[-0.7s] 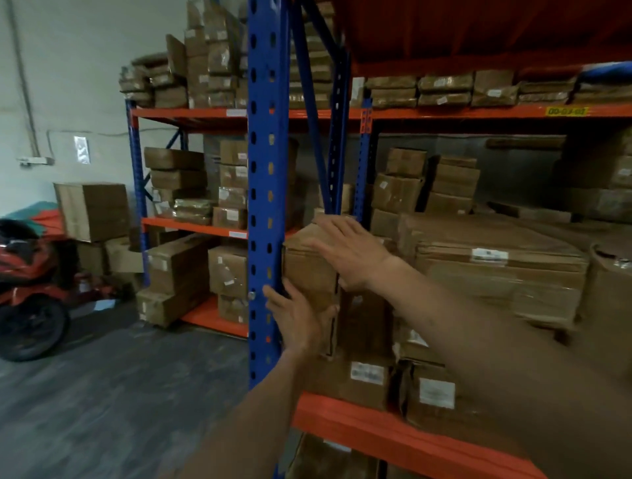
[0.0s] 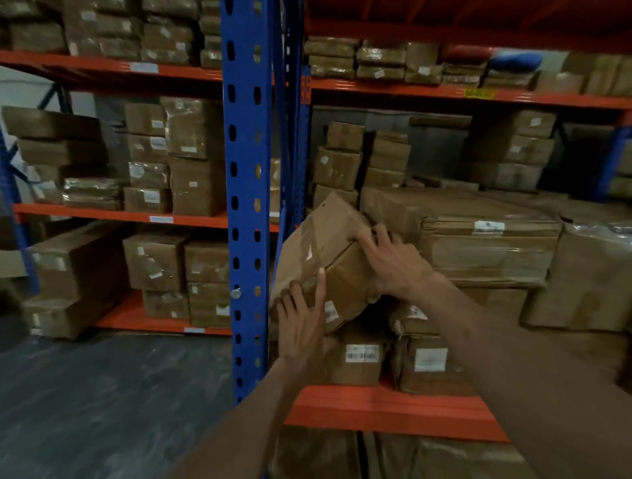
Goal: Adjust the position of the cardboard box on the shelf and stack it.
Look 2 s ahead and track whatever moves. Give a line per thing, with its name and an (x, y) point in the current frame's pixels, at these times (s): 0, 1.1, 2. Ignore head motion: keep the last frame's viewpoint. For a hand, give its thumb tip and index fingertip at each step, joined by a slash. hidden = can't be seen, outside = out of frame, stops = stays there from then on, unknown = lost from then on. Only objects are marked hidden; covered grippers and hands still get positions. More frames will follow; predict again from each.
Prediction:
taped brown cardboard box: (326, 265) (324, 262) (326, 280)
left hand: (335, 339)/(313, 269) (331, 327)/(317, 255) (296, 335)/(339, 283)
right hand: (368, 303)/(351, 238) (359, 298)/(356, 237) (349, 324)/(368, 289)

